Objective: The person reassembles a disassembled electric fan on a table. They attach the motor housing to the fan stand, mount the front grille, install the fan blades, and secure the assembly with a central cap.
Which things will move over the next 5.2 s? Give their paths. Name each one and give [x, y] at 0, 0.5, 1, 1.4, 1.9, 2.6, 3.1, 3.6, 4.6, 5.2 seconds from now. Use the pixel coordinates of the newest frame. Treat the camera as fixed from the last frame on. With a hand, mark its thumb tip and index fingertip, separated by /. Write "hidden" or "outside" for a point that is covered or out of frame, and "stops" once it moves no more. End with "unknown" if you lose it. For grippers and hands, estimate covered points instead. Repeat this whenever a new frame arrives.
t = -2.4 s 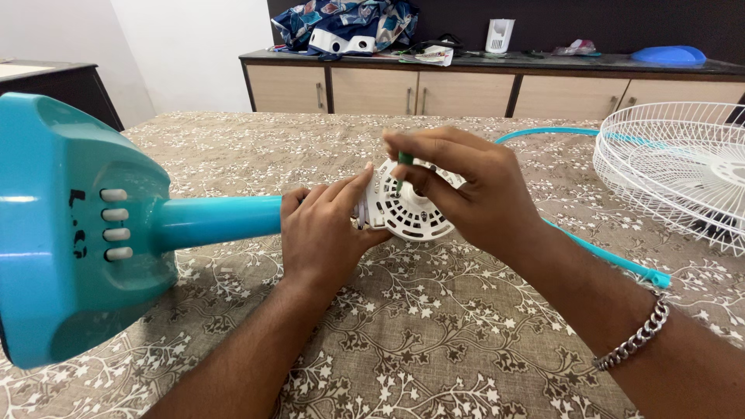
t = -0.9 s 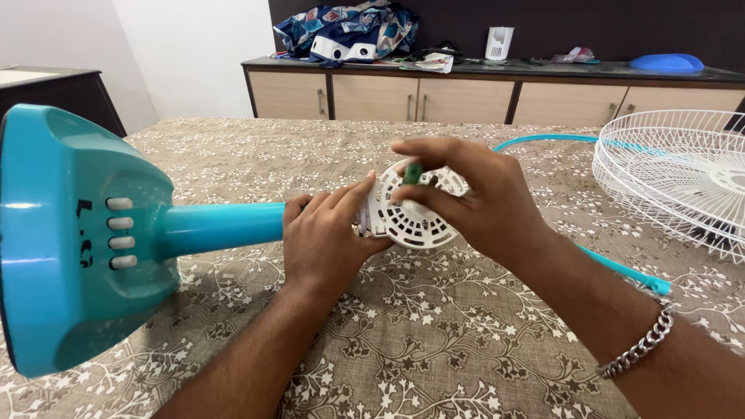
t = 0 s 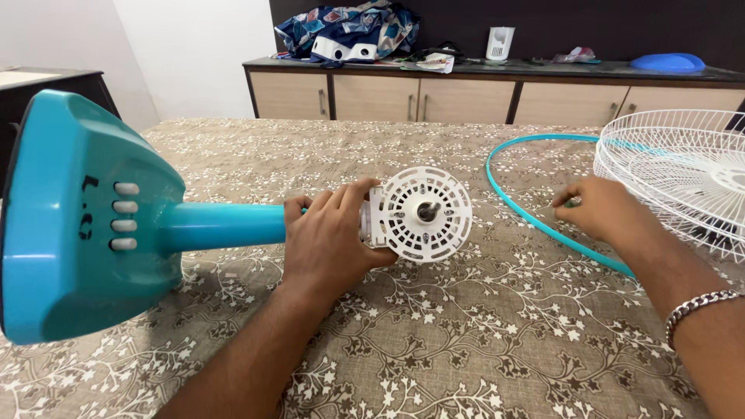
teal fan stand with motor: [205, 226] [219, 215] [218, 210] [219, 207] [219, 210] [217, 178] [226, 179] [206, 178] [230, 157] [227, 147]
white plastic motor housing: hidden hidden hidden hidden outside outside outside [596, 150] [468, 198] [440, 200]
left hand: [396, 264]/[369, 182] [382, 277]/[377, 207] [323, 172]/[318, 196] [348, 209]/[342, 243] [379, 201]/[392, 215] [355, 187]/[360, 202] [362, 190]/[365, 204] [334, 185]/[344, 200] [351, 198]/[352, 199] [337, 200]/[344, 194]
right hand: [552, 216]/[554, 208] [487, 191]/[496, 193] [453, 199]/[444, 231] [447, 203]/[446, 216] [437, 211]/[431, 225] [664, 154]/[729, 128] [744, 152]/outside [636, 135]/[599, 98] [484, 172]/[494, 190] [500, 170]/[474, 179]

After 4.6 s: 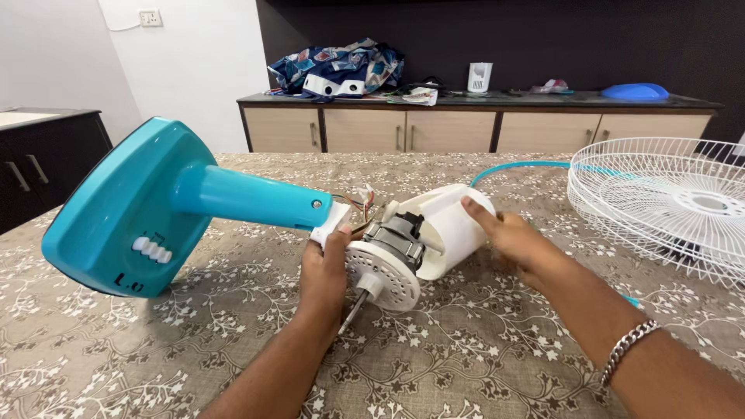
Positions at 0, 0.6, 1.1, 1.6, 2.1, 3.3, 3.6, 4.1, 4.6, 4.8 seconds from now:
teal fan stand with motor: [227, 194] [224, 185] [221, 183] [234, 187] [243, 186] [225, 228] [223, 224] [206, 237] [235, 258] [229, 253]
white plastic motor housing: [452, 228] [424, 232] [438, 222] [422, 236] [413, 251] [422, 265] [421, 259] [426, 241] [438, 247] [437, 246]
left hand: [342, 231]/[343, 230] [329, 233]/[336, 226] [332, 237]/[337, 233] [339, 231]/[333, 217] [342, 217]/[333, 217] [344, 216]/[355, 243] [347, 277]/[337, 185] [364, 236]/[347, 198] [372, 233]/[364, 182] [400, 226]/[374, 169]
right hand: [467, 202]/[479, 218] [480, 202]/[458, 209] [477, 191]/[462, 196] [454, 195]/[439, 204] [449, 205]/[436, 222] [418, 286]/[438, 196] [421, 268]/[446, 183] [427, 258]/[463, 182] [431, 252]/[463, 190] [430, 254]/[463, 193]

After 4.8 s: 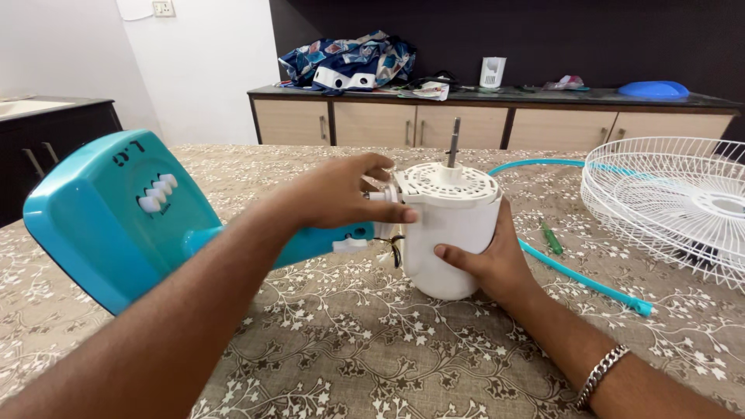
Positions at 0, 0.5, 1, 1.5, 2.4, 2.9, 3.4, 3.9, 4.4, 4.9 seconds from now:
teal fan stand with motor: [239, 244] [225, 245] [223, 247] [215, 247] [217, 254] [213, 255] [222, 252] [226, 251] stops
white plastic motor housing: [449, 243] [449, 246] [445, 253] [442, 246] [442, 264] stops
left hand: [411, 222]/[385, 164] [421, 216]/[401, 171] [449, 236]/[426, 162] [459, 228]/[441, 137] [433, 258]/[420, 162] [415, 237]/[381, 186] [406, 233]/[392, 202] [474, 241]/[438, 180] [469, 240]/[436, 187] [479, 238]/[438, 180]
right hand: [441, 252]/[476, 190] [443, 257]/[476, 188] [439, 262]/[476, 186] [436, 257]/[480, 169] [435, 272]/[468, 198] [436, 272]/[474, 195] [444, 270]/[472, 198] [532, 215]/[487, 197] [518, 203]/[485, 184] [501, 197]/[484, 194]

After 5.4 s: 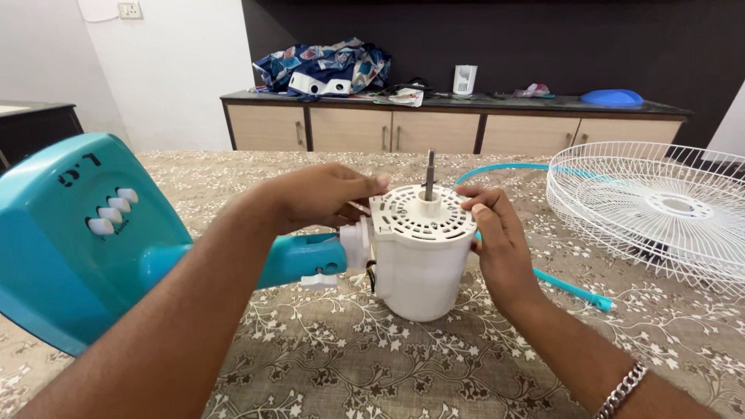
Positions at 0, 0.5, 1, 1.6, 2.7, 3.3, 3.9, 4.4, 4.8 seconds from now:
teal fan stand with motor: [204, 268] [199, 269] [203, 266] [212, 263] [222, 269] [193, 263] [192, 271] [182, 276] [192, 273]
white plastic motor housing: [421, 272] [421, 274] [418, 274] [418, 274] [413, 275] [420, 270] [419, 270] [429, 246] [426, 271]
left hand: [385, 183]/[382, 205] [373, 202]/[374, 209] [385, 220]/[384, 227] [384, 228]/[388, 221] [378, 235]/[394, 211] [408, 218]/[387, 166] [420, 259]/[402, 176] [430, 265]/[408, 157] [441, 269]/[418, 157]
right hand: [480, 209]/[469, 213] [482, 221]/[463, 210] [471, 231]/[464, 207] [469, 231]/[463, 205] [455, 227]/[455, 201] [448, 249]/[479, 199] [405, 290]/[443, 220] [403, 283]/[441, 222] [404, 282]/[448, 214]

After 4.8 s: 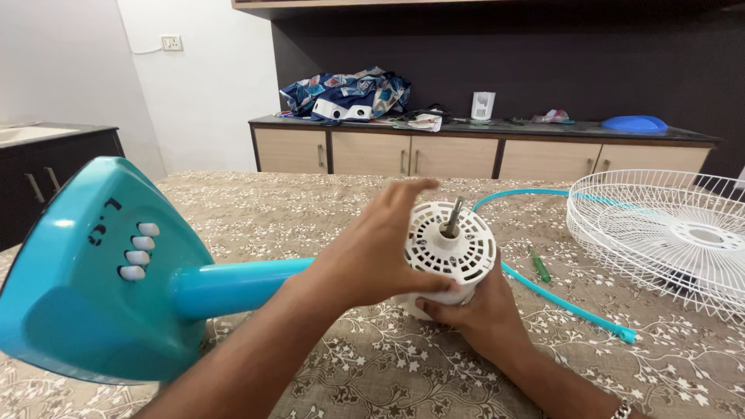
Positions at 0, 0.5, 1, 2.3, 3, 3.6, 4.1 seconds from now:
teal fan stand with motor: [221, 289] [221, 290] [229, 246] [240, 255] [245, 251] stops
white plastic motor housing: [442, 293] [430, 290] [425, 280] [422, 277] [425, 283] [423, 280] [423, 277]
left hand: [458, 292]/[436, 183] [287, 279]/[296, 301] [287, 235]/[283, 237] [397, 299]/[366, 224] [416, 301]/[384, 208] [417, 293]/[385, 205] [417, 289]/[384, 201]
right hand: [421, 304]/[463, 238] [422, 308]/[467, 240] [413, 297]/[466, 231] [406, 295]/[453, 225] [465, 295]/[503, 232] [675, 289]/[688, 281] [684, 266]/[682, 242]

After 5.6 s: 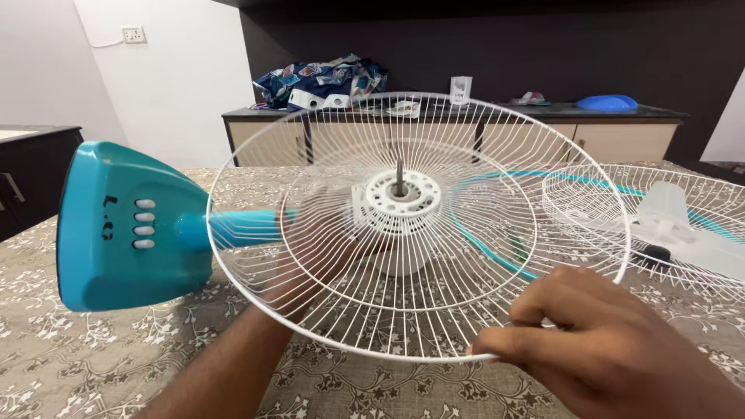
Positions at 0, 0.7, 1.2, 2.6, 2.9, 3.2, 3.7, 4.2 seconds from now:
left hand: [372, 253]/[350, 186] [370, 247]/[344, 187] [318, 249]/[290, 198] [276, 252]/[242, 224] [250, 219]/[226, 195] [290, 220]/[251, 160] [407, 232]/[414, 183] [420, 223]/[410, 183]
right hand: [510, 369]/[489, 351] [447, 178]/[444, 132] [389, 161]/[388, 158] [395, 154]/[391, 155] stops

